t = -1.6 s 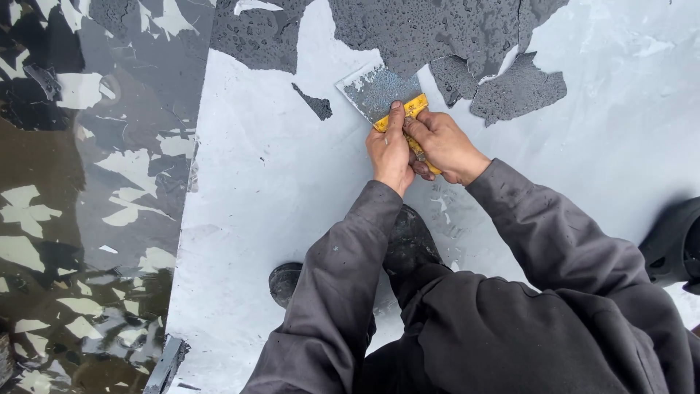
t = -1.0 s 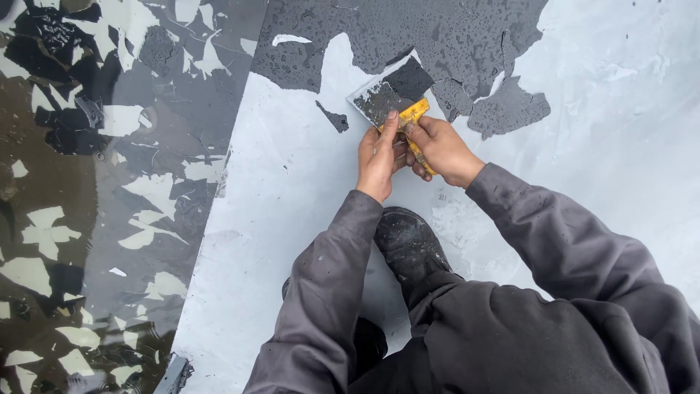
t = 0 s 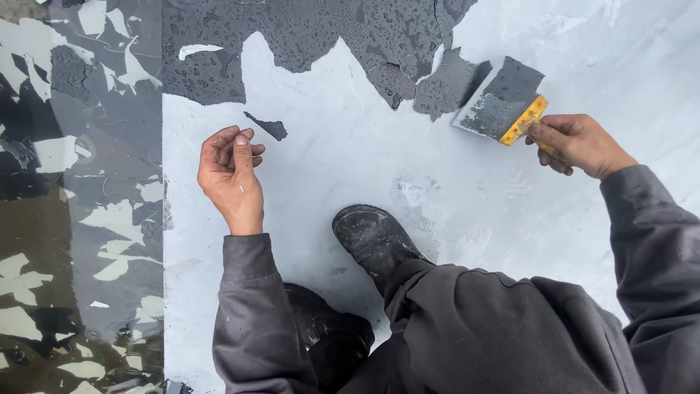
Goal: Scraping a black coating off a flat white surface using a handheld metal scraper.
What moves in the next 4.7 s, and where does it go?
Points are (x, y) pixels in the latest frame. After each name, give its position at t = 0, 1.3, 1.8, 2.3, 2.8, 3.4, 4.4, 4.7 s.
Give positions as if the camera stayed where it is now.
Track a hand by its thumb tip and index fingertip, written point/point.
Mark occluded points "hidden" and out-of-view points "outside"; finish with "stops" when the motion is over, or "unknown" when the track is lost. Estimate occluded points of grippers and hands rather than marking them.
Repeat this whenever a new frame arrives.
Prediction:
metal scraper with yellow handle: (514, 115) (441, 91) (281, 141) (289, 127) (283, 145) (269, 122) (232, 98) (210, 85)
left hand: (245, 137)/(242, 131) (190, 131)/(168, 120) (177, 214)/(162, 214) (279, 131)/(296, 136) (275, 151)/(289, 158) (261, 121)/(273, 125) (213, 87)/(224, 99) (191, 78)/(209, 92)
right hand: (529, 134)/(523, 144) (451, 99)/(453, 118) (304, 164)/(308, 166) (301, 149)/(301, 156) (298, 169)/(298, 177) (286, 134)/(286, 139) (230, 115)/(234, 125) (210, 106)/(211, 119)

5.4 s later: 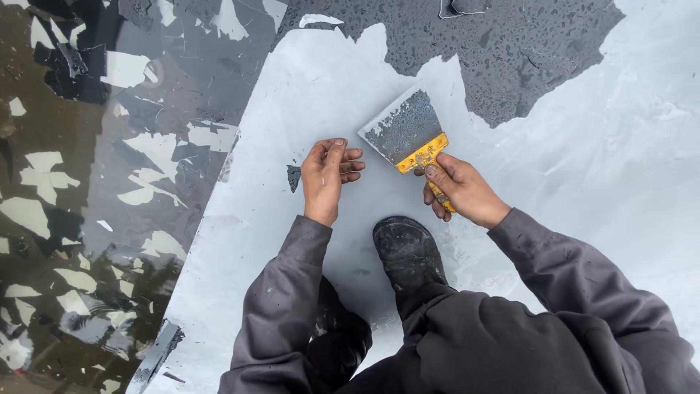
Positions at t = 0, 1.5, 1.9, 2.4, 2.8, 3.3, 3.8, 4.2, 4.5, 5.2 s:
metal scraper with yellow handle: (416, 146) (474, 138) (471, 136) (464, 79) (461, 168) (509, 61) (433, 180) (283, 197) (430, 170) (670, 153)
left hand: (336, 144)/(343, 146) (459, 144)/(459, 169) (461, 141)/(467, 163) (454, 78)/(453, 104) (434, 191)/(427, 214) (292, 176)/(277, 165) (255, 309)/(237, 293) (286, 320)/(277, 312) (306, 286)/(296, 285) (226, 176)/(236, 160)
right hand: (431, 165)/(419, 173) (469, 155)/(456, 165) (476, 149)/(463, 159) (468, 87)/(451, 99) (486, 186)/(470, 192) (515, 79)/(505, 103) (445, 200)/(442, 207) (315, 220)/(312, 213) (458, 193)/(450, 195) (673, 192)/(658, 180)

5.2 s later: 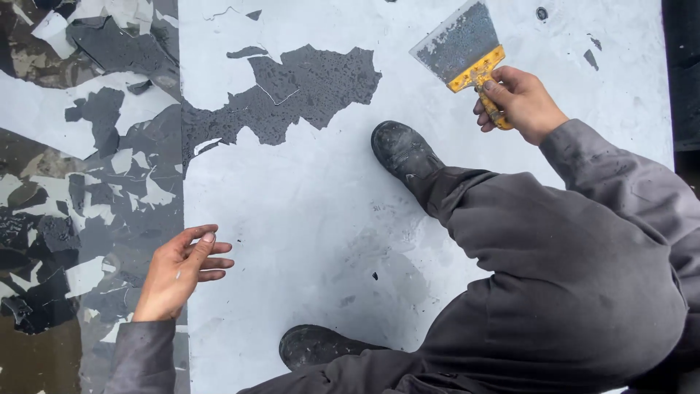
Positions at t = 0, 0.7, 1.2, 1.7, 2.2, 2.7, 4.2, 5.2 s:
metal scraper with yellow handle: (469, 60) (417, 119) (367, 85) (414, 127) (406, 120) (406, 122) (424, 124) (436, 118)
left hand: (207, 236)/(214, 229) (254, 233)/(243, 227) (324, 193)/(324, 201) (345, 184)/(344, 191) (405, 145)/(392, 124) (405, 137)/(390, 123) (424, 139)/(411, 122) (436, 137)/(421, 123)
right hand: (490, 78)/(481, 78) (434, 127)/(429, 134) (388, 100)/(386, 108) (424, 137)/(422, 143) (415, 132)/(417, 143) (414, 130)/(413, 144) (426, 127)/(426, 143) (444, 123)/(453, 136)

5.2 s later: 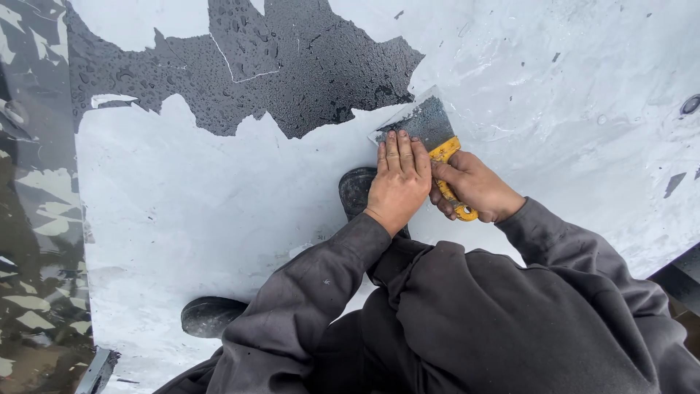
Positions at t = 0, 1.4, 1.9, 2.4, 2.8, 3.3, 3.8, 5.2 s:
metal scraper with yellow handle: (431, 148) (423, 152) (415, 135) (367, 139) (414, 151) (497, 121) (367, 171) (299, 200)
left hand: (415, 165)/(412, 139) (410, 174)/(410, 139) (402, 161)/(400, 130) (349, 170)/(345, 130) (287, 198)/(283, 172) (341, 192)/(340, 167) (347, 188)/(340, 176) (139, 322)/(121, 289)
right hand: (433, 164)/(431, 184) (425, 168)/(419, 186) (416, 154)/(418, 175) (368, 159)/(360, 169) (430, 170)/(423, 176) (501, 145)/(500, 147) (391, 188)/(397, 181) (311, 216)/(314, 222)

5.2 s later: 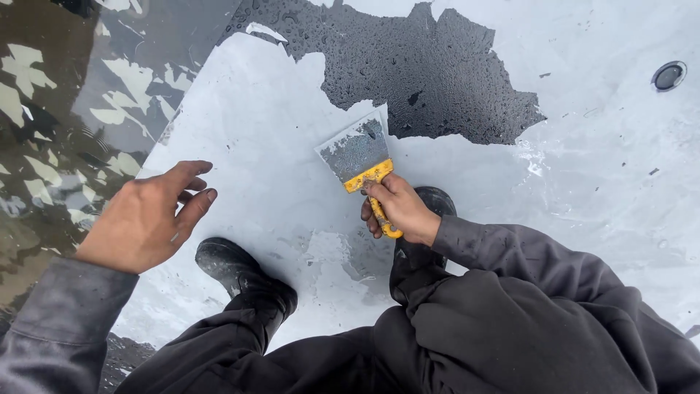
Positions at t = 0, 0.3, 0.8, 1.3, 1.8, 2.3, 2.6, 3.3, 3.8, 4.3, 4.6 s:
metal scraper with yellow handle: (364, 167) (350, 148) (381, 172) (536, 234) (424, 167) (445, 152) (451, 137) (453, 120) (454, 119) (464, 119) (470, 117)
left hand: (211, 196)/(207, 166) (170, 230)/(159, 204) (317, 204)/(314, 196) (496, 223)/(489, 238) (417, 145)/(416, 153) (442, 124)/(438, 142) (451, 109)/(440, 128) (458, 90)/(449, 106) (450, 89)/(446, 99) (449, 94)/(450, 100) (457, 93)/(454, 102)
right hand: (370, 185)/(368, 193) (353, 160)/(349, 166) (392, 181)/(388, 192) (538, 264)/(527, 265) (423, 173)/(422, 174) (448, 156)/(445, 160) (454, 140)/(453, 147) (459, 119)/(458, 127) (463, 114)/(461, 123) (475, 115)/(470, 122) (482, 113)/(478, 122)

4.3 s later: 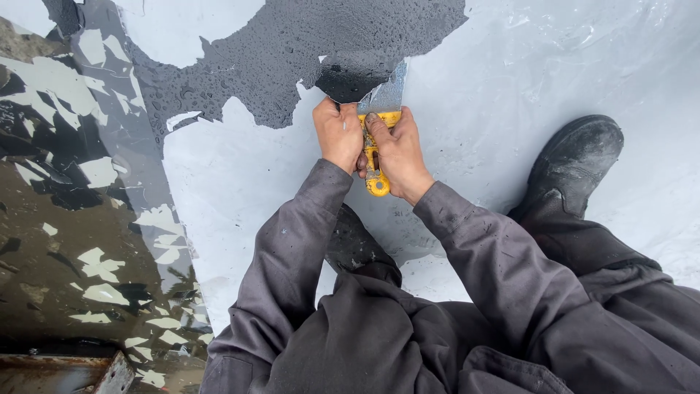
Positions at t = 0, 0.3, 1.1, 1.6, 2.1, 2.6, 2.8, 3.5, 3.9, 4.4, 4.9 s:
metal scraper with yellow handle: (374, 114) (375, 112) (374, 131) (417, 100) (431, 94) (347, 150) (325, 172) (329, 170) (322, 155) (313, 151) (301, 142)
large curled black coating flake: (352, 80) (353, 81) (352, 60) hidden hidden hidden hidden hidden hidden hidden hidden
left hand: (346, 100)/(354, 101) (349, 98)/(356, 104) (325, 102)/(330, 93) (158, 184)/(147, 195) (425, 90)/(431, 103) (329, 159)/(349, 165) (307, 176)/(320, 176) (313, 164)/(326, 166) (304, 151)/(319, 154) (295, 144)/(308, 145) (285, 136)/(292, 132)
right hand: (370, 117)/(378, 117) (372, 113)/(382, 114) (379, 140)/(386, 135) (425, 106)/(426, 108) (443, 90)/(443, 87) (358, 160)/(365, 153) (340, 191)/(339, 167) (335, 180)/(342, 172) (326, 168)/(335, 159) (318, 160)/(325, 152) (305, 149)/(312, 138)

